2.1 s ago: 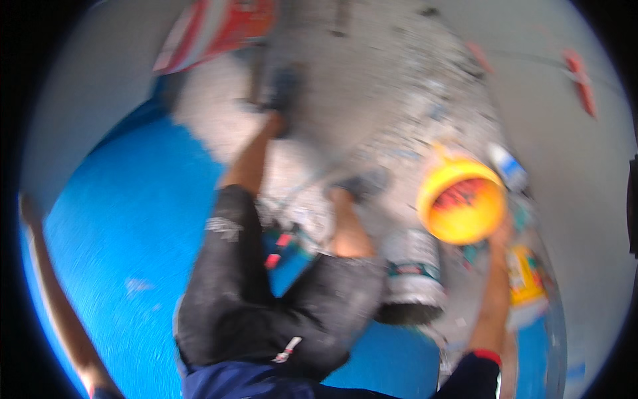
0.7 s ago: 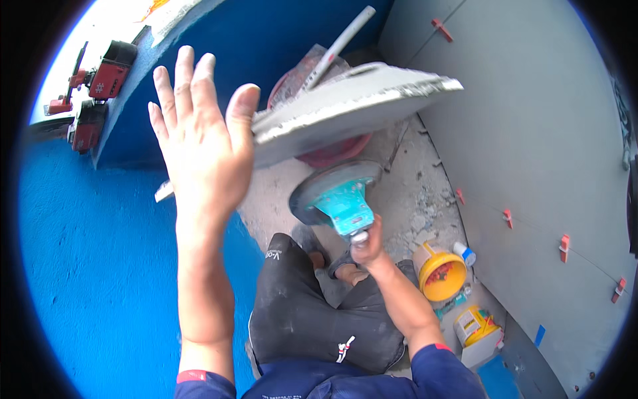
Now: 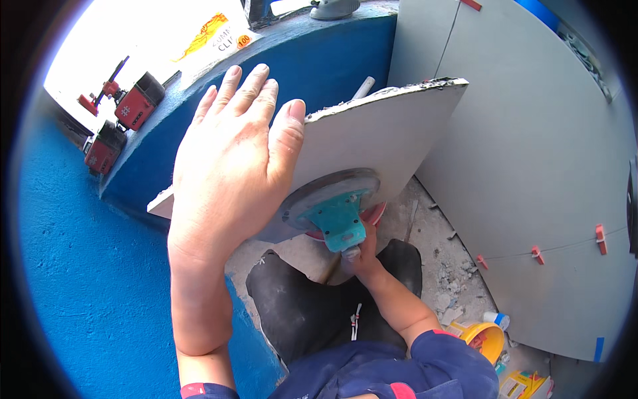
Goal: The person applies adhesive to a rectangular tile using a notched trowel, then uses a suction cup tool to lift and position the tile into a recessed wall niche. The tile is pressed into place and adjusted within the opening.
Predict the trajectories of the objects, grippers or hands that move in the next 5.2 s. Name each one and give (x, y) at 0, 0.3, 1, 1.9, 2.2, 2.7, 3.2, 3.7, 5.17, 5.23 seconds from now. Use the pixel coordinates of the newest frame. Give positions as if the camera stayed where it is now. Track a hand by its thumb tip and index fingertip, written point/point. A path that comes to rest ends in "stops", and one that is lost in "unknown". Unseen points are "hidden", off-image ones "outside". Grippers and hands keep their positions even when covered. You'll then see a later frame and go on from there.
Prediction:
grey rectangular tile: (324, 165) (326, 179) (347, 168) (344, 159) (347, 160) (346, 160) (345, 158) (340, 160) (322, 158) (338, 161)
teal suction cup tool: (336, 212) (337, 218) (324, 216) (325, 212) (326, 211) (325, 211) (319, 213) stops
left hand: (302, 113)/(268, 84) (305, 127)/(269, 91) (274, 114)/(253, 75) (277, 109)/(255, 78) (271, 106)/(253, 73) (271, 109)/(252, 77) (278, 109)/(252, 74) (278, 107)/(254, 81) unknown
right hand: (345, 252)/(333, 225) (346, 259)/(333, 230) (317, 252)/(327, 225) (320, 252)/(327, 226) (318, 253)/(326, 223) (318, 254)/(326, 223) (305, 248)/(327, 226) (307, 241)/(326, 222) stops

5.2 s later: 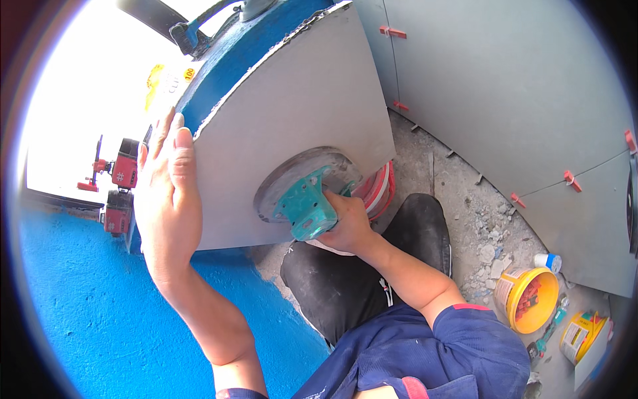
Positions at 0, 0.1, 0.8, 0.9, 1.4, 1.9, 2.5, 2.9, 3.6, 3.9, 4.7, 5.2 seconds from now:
grey rectangular tile: (291, 148) (290, 148) (289, 148) (289, 148) (278, 157) (302, 178) (414, 240) (423, 245) (378, 206) (353, 198) (316, 175) hidden
teal suction cup tool: (306, 197) (305, 197) (307, 196) (308, 196) (314, 197) (336, 205) hidden hidden hidden (370, 244) (323, 255) hidden
right hand: (309, 229)/(316, 205) (309, 229)/(315, 205) (309, 227)/(316, 205) (310, 226)/(315, 205) (313, 229)/(313, 209) (324, 224)/(322, 210) (388, 245)/(389, 229) (390, 255)/(392, 238) (352, 250)/(347, 234) (349, 251)/(341, 236) (316, 286)/(310, 251) unknown

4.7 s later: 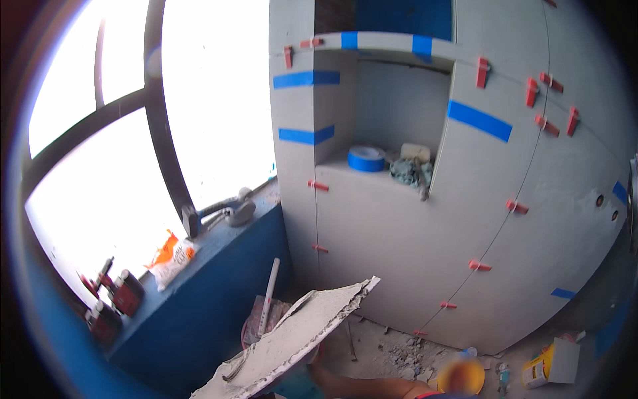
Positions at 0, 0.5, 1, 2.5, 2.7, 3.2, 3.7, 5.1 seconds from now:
grey rectangular tile: (284, 341) (238, 186) (176, 23) outside outside outside outside outside
teal suction cup tool: (297, 381) (200, 318) hidden outside outside outside outside outside
left hand: (266, 368)/(253, 361) (171, 303)/(149, 284) (128, 235)/(104, 215) (252, 51)/(283, 44) (257, 55)/(288, 44) (280, 39)/(307, 32) (288, 31)/(314, 27) (310, 35)/(332, 31)
right hand: (296, 398)/(289, 380) (190, 335)/(197, 285) unknown

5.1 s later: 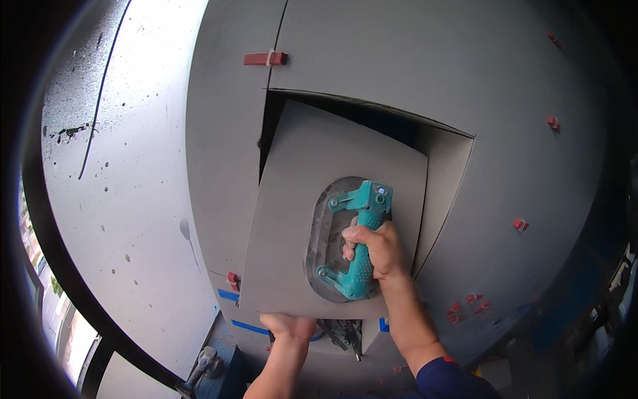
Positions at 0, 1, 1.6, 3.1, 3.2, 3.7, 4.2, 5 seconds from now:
grey rectangular tile: (334, 214) (346, 219) (346, 220) (341, 221) (353, 219) (343, 216) (344, 204) (358, 190)
teal suction cup tool: (354, 239) (358, 239) (356, 237) (360, 234) (364, 235) (347, 224) (360, 219) (361, 200)
left hand: (263, 286)/(283, 270) (265, 283)/(292, 285) (295, 309)/(291, 308) (341, 307)/(313, 308) (337, 310)/(310, 309) (323, 308)/(301, 299) (349, 290)/(321, 292) (340, 258)/(341, 260)
right hand: (349, 232)/(353, 232) (343, 227)/(344, 233) (340, 226)/(342, 232) (358, 220)/(358, 221) (354, 221)/(355, 223) (338, 215)/(337, 221) (363, 204)/(363, 207) (352, 194)/(352, 197)

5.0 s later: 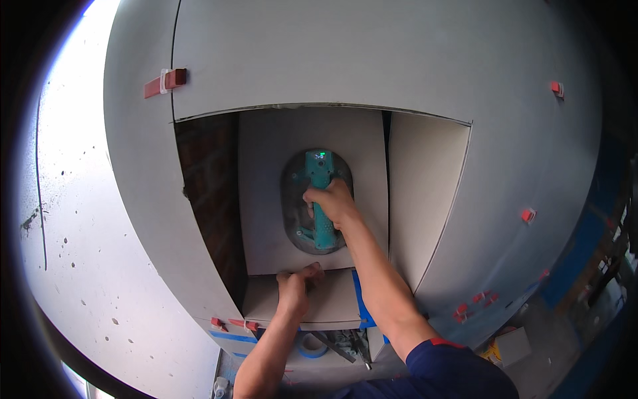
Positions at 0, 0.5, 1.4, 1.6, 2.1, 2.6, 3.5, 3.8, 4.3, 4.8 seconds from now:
grey rectangular tile: (313, 190) (315, 183) (318, 176) (316, 176) (316, 177) (312, 173) (313, 170) (315, 171) (320, 173) (322, 174)
teal suction cup tool: (318, 200) (319, 197) (319, 190) (317, 191) (318, 189) (316, 187) (317, 186) (317, 185) (322, 185) (323, 187)
left hand: (313, 267)/(315, 268) (310, 252)/(312, 253) (309, 232)/(313, 234) (307, 235)/(309, 237) (334, 224)/(318, 227) (326, 222)/(310, 222) (330, 226)/(314, 223) (330, 224)/(315, 223) (335, 222)/(323, 226) (337, 224)/(325, 223)
right hand: (307, 197)/(308, 200) (306, 196)/(307, 197) (308, 192)/(311, 194) (305, 192)/(307, 194) (303, 184)/(307, 188) (301, 185)/(304, 187) (303, 187)/(306, 191) (305, 189)/(307, 191) (310, 187)/(313, 191) (314, 186)/(315, 190)

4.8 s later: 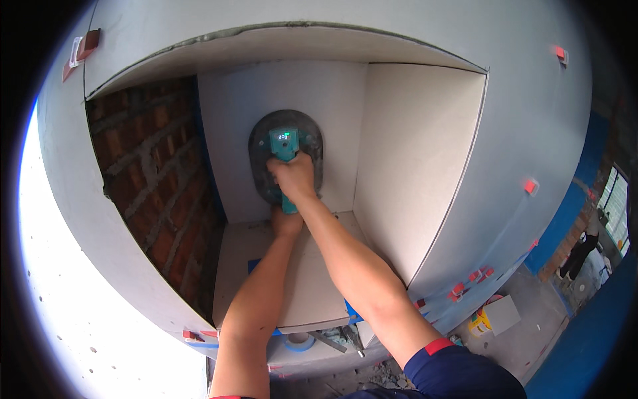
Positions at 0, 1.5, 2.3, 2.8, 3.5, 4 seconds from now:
teal suction cup tool: (285, 160) (286, 160) (284, 158) (288, 156) (298, 152) (285, 161)
left hand: (306, 200)/(292, 201) (306, 204)/(300, 206) (279, 322)/(264, 316) (245, 347)/(235, 343) (237, 360)/(234, 356) (289, 374)/(292, 376)
right hand: (274, 160)/(276, 165) (273, 169)/(280, 162) (272, 167)/(281, 158) (278, 165)/(286, 160) (292, 166)/(309, 152) (345, 378)/(338, 375)

